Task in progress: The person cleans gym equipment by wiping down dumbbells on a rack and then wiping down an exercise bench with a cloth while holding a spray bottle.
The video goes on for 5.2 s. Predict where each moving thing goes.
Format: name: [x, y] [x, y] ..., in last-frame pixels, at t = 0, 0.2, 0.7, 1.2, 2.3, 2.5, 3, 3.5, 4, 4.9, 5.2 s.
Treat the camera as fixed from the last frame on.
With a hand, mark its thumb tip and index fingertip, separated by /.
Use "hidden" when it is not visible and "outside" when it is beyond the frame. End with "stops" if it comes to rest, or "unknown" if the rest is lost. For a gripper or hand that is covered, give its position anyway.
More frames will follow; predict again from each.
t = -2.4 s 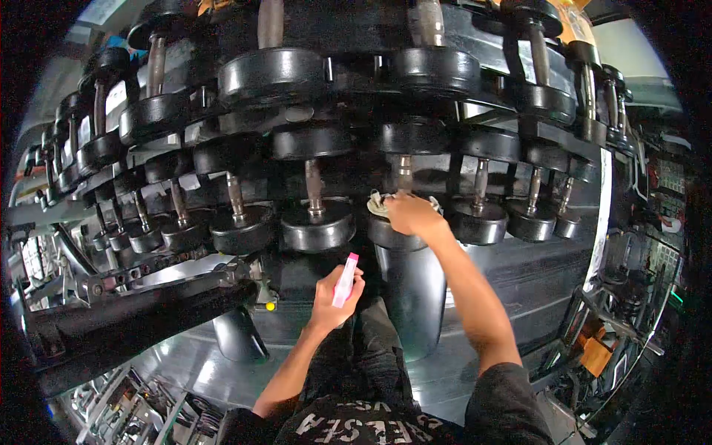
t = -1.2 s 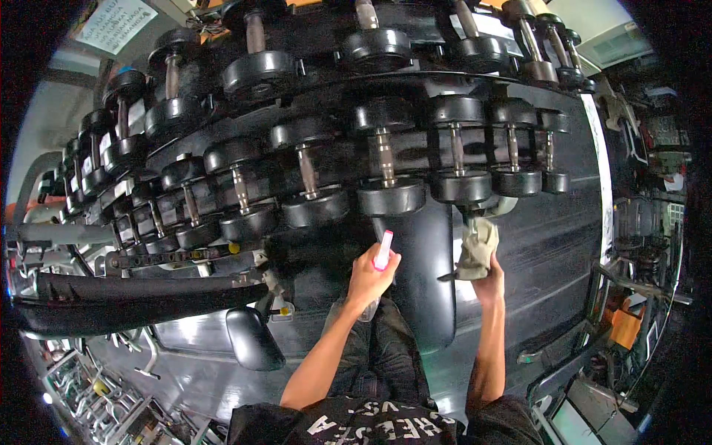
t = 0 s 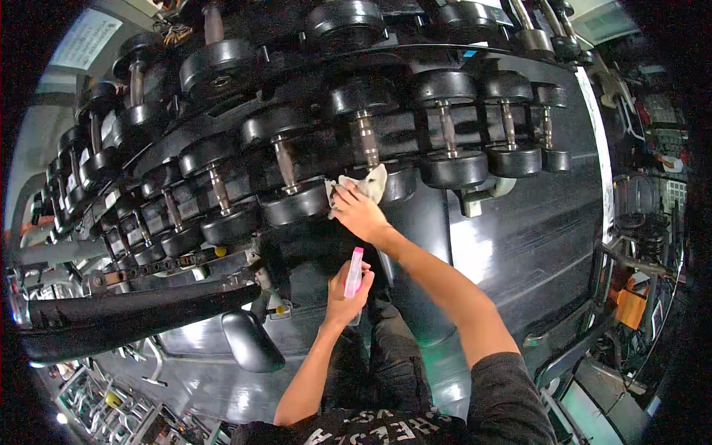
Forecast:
pink and white spray bottle: [354, 275] [355, 278] [343, 286] [345, 285] [343, 295] [346, 298] [363, 294] [383, 286] [361, 270] [353, 284] [349, 286]
beige cleaning cloth: [360, 187] [378, 186] [377, 176] [375, 202] [404, 155] [400, 162] [380, 198] [404, 245] [381, 195] [402, 204] [381, 220]
left hand: [370, 271]/[365, 266] [369, 275]/[365, 269] [361, 280]/[356, 275] [363, 280]/[358, 274] [362, 288]/[359, 281] [365, 293]/[362, 285] [381, 286]/[380, 279] [398, 280]/[398, 276] [371, 265]/[372, 259] [362, 278]/[362, 270] [360, 280]/[359, 271]
right hand: [343, 214]/[337, 205] [390, 202]/[380, 189] [380, 200]/[379, 185] [378, 220]/[367, 215] [413, 180]/[413, 167] [399, 186]/[398, 172] [386, 212]/[377, 205] [414, 239]/[412, 232] [381, 199]/[391, 188] [395, 206]/[400, 200] [389, 229]/[393, 216]

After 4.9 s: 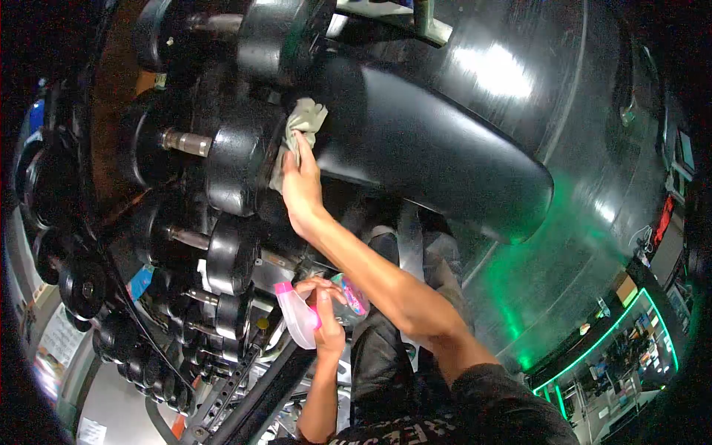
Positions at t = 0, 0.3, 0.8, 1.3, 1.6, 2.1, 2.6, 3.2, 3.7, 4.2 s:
pink and white spray bottle: [314, 308] [309, 317] [303, 319] [295, 329] [290, 346] [290, 365] [291, 383] outside outside outside
beige cleaning cloth: [298, 136] [288, 186] [278, 183] [279, 184] [261, 222] [199, 127] [201, 200] [315, 305] [317, 372] [169, 427]
left hand: [323, 287]/[313, 278] [318, 294]/[307, 285] [311, 298]/[300, 291] [301, 307]/[291, 301] [292, 321]/[292, 316] [291, 343]/[285, 336] [291, 360]/[282, 359] outside outside outside
right hand: [288, 153]/[295, 133] [306, 185]/[301, 162] [276, 196]/[280, 168] [282, 171]/[279, 157] [273, 191]/[269, 178] [237, 148]/[216, 119] [237, 235]/[208, 215] [346, 331]/[313, 259] [346, 400]/[308, 337] [120, 437]/[139, 388]

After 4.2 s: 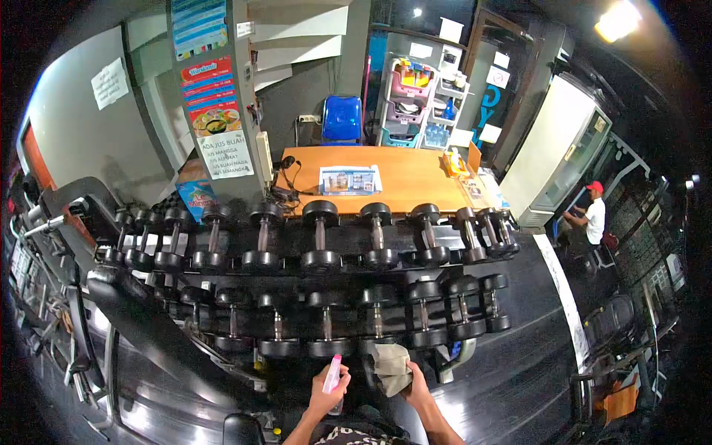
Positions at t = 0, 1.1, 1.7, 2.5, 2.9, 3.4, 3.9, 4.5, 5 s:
pink and white spray bottle: [333, 377] [332, 298] [369, 223] [369, 226] [373, 225] [367, 222] [367, 225] stops
beige cleaning cloth: [392, 367] [400, 294] [414, 232] [363, 207] [379, 201] [372, 206] [381, 201] [370, 204] [367, 204]
left hand: [349, 374]/[346, 368] [347, 292]/[344, 289] [382, 211]/[377, 216] [380, 223]/[374, 216] [383, 223]/[378, 217] [374, 218]/[367, 214] [375, 221]/[366, 215] [376, 221]/[366, 213] [379, 228]/[369, 217]
right hand: [407, 359]/[394, 357] [416, 279]/[395, 276] [426, 219]/[410, 221] [352, 220]/[352, 220] [382, 208]/[376, 200] [354, 217]/[351, 215] [388, 205]/[387, 198] [355, 214]/[354, 211] [362, 202]/[359, 202]

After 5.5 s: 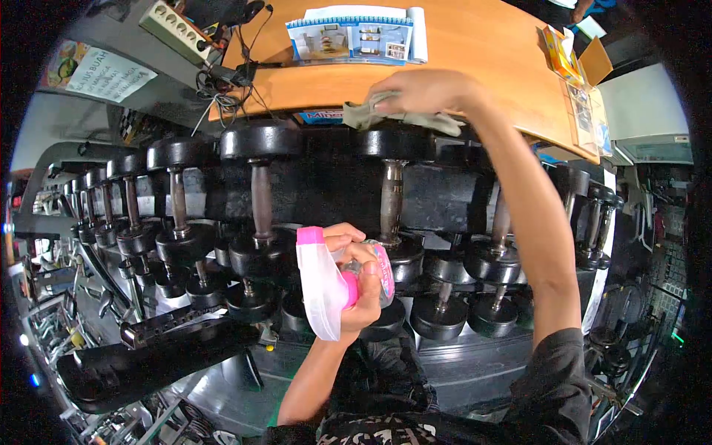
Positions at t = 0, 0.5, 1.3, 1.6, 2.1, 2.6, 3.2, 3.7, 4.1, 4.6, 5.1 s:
pink and white spray bottle: [336, 281] [331, 279] [303, 327] [304, 328] [303, 327] [312, 335] [320, 337] [333, 302] [336, 285] [358, 304] [346, 314]
beige cleaning cloth: [395, 115] [436, 123] [370, 141] [404, 144] [427, 200] [407, 206] [357, 182] [445, 133] [375, 150] [374, 144] [430, 185]
left hand: [374, 258]/[345, 232] [369, 256]/[338, 230] [333, 317]/[321, 301] [333, 321]/[324, 307] [328, 320]/[319, 305] [338, 322]/[330, 312] [346, 323]/[335, 312] [367, 283]/[345, 272] [372, 266]/[357, 259] [391, 279]/[373, 274] [381, 287]/[359, 275]
right hand: [378, 106]/[373, 97] [417, 102]/[410, 93] [368, 147]/[346, 135] [423, 151]/[428, 127] [429, 181]/[435, 179] [428, 178]/[413, 174] [382, 159]/[359, 156] [432, 172]/[441, 138] [344, 137]/[338, 125] [398, 153]/[385, 127] [447, 182]/[452, 168]

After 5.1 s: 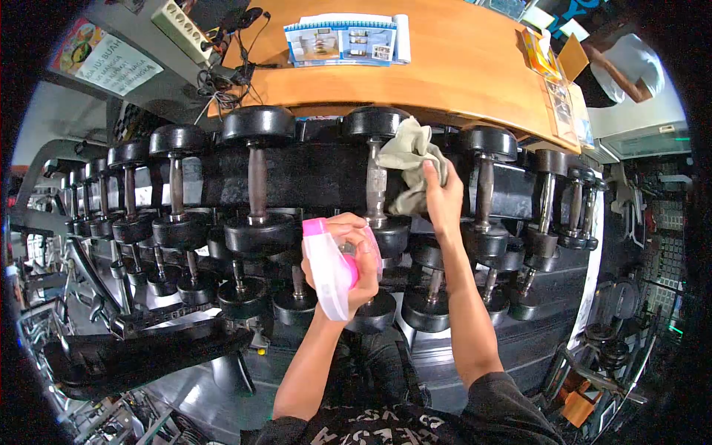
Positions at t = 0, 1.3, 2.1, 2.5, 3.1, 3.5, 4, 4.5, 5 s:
pink and white spray bottle: [337, 265] [327, 286] [292, 325] [290, 326] [312, 355] [314, 406] [329, 408] [337, 385] [353, 397]
beige cleaning cloth: [413, 162] [397, 205] [362, 216] [418, 281] [386, 354] [389, 405] [386, 420] [361, 408] [376, 417]
left hand: [369, 239]/[349, 223] [354, 266]/[340, 252] [311, 313]/[303, 304] [314, 332]/[306, 311] [328, 357]/[327, 344] [328, 406]/[328, 399] [342, 410]/[341, 407] [349, 385]/[343, 384] [362, 395]/[358, 395]
right hand: [428, 157]/[433, 147] [407, 198]/[395, 181] [389, 214]/[382, 201] [443, 288]/[445, 272] [411, 361]/[402, 347] [411, 412]/[405, 398] [402, 429]/[398, 415] [379, 416]/[373, 404] [393, 422]/[386, 410]

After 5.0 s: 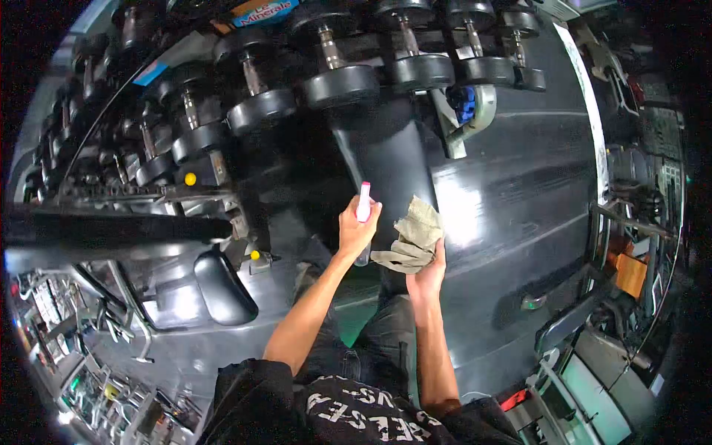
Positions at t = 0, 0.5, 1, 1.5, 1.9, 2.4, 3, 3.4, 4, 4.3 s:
pink and white spray bottle: [364, 211] [405, 277] [415, 345] [418, 389] [398, 439] [349, 437] [175, 337] [77, 182] outside outside
beige cleaning cloth: [412, 237] [500, 261] [482, 317] [493, 370] [466, 413] [421, 388] [352, 264] [219, 91] outside hidden
left hand: [376, 199]/[370, 204] [416, 266]/[413, 268] [426, 337]/[421, 339] [430, 385]/[424, 382] [412, 435]/[408, 433] [372, 434]/[366, 430] [190, 325]/[178, 317] [88, 154]/[85, 148] outside unknown
right hand: [442, 236]/[424, 221] [520, 261]/[507, 249] [508, 311]/[491, 299] [516, 365]/[503, 359] [498, 406]/[476, 407] [453, 371]/[431, 379] [425, 212]/[353, 196] [298, 16]/[240, 17] outside unknown

